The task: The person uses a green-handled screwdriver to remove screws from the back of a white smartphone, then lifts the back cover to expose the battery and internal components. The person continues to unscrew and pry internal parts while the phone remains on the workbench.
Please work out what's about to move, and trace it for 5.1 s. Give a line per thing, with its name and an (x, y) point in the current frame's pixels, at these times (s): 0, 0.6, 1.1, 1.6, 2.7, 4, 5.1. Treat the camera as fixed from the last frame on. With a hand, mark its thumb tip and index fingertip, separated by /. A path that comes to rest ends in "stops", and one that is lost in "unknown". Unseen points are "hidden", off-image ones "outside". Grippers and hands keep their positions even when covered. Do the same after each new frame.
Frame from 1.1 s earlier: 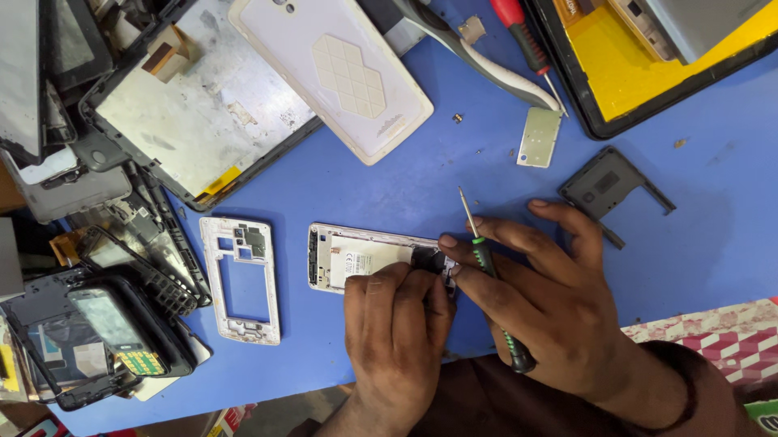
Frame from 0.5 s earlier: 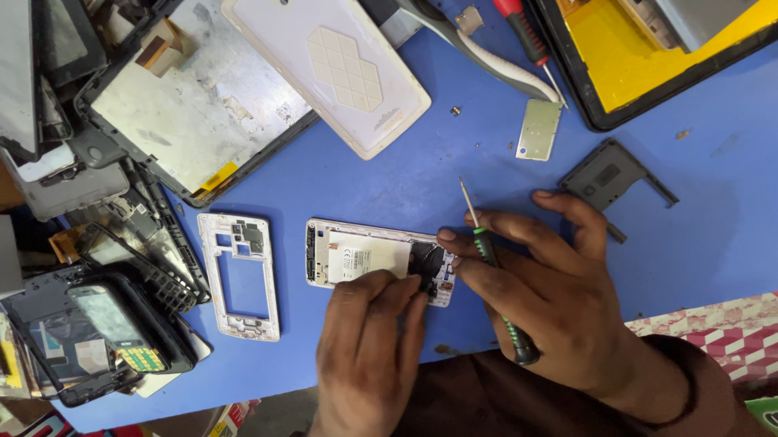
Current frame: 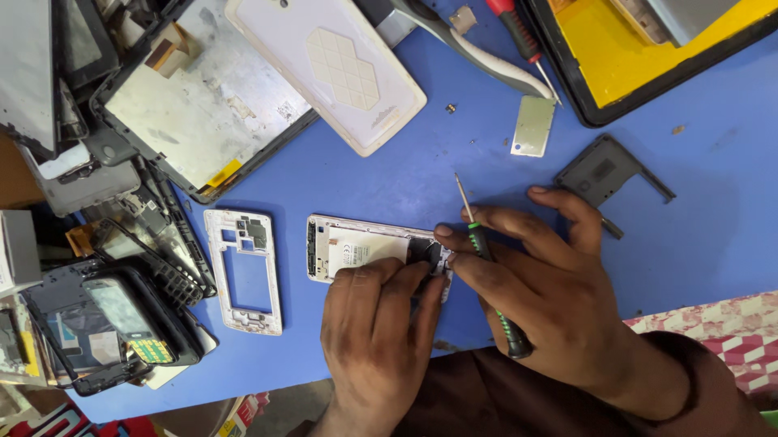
opened white smartphone: (379, 259) (390, 261) (384, 255) (382, 254) (376, 255) (372, 250) (363, 244)
left hand: (438, 280)/(419, 264) (441, 277)/(435, 265) (439, 275)/(427, 265) (435, 269)/(424, 264) (428, 274)/(415, 265) (424, 267)/(413, 262) (410, 252)/(399, 261)
right hand: (473, 272)/(454, 253) (479, 281)/(458, 254) (481, 281)/(459, 258) (482, 274)/(463, 260) (476, 269)/(464, 260) (473, 272)/(466, 265) (467, 266)/(467, 272)

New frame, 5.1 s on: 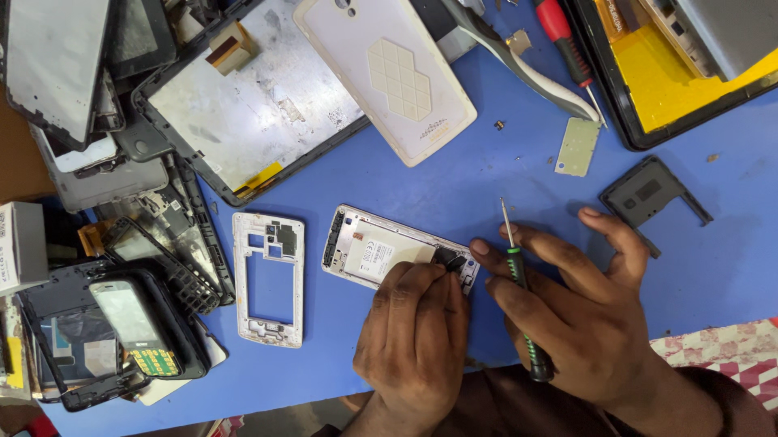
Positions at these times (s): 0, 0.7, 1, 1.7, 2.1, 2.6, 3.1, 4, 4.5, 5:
left hand: (447, 265)/(437, 274) (445, 263)/(436, 274) (445, 277)/(435, 274) (468, 281)/(455, 265) (458, 277)/(452, 263) (452, 272)/(446, 264) (449, 263)/(440, 271) (447, 262)/(437, 264) (446, 265)/(435, 266) (443, 269)/(437, 269)

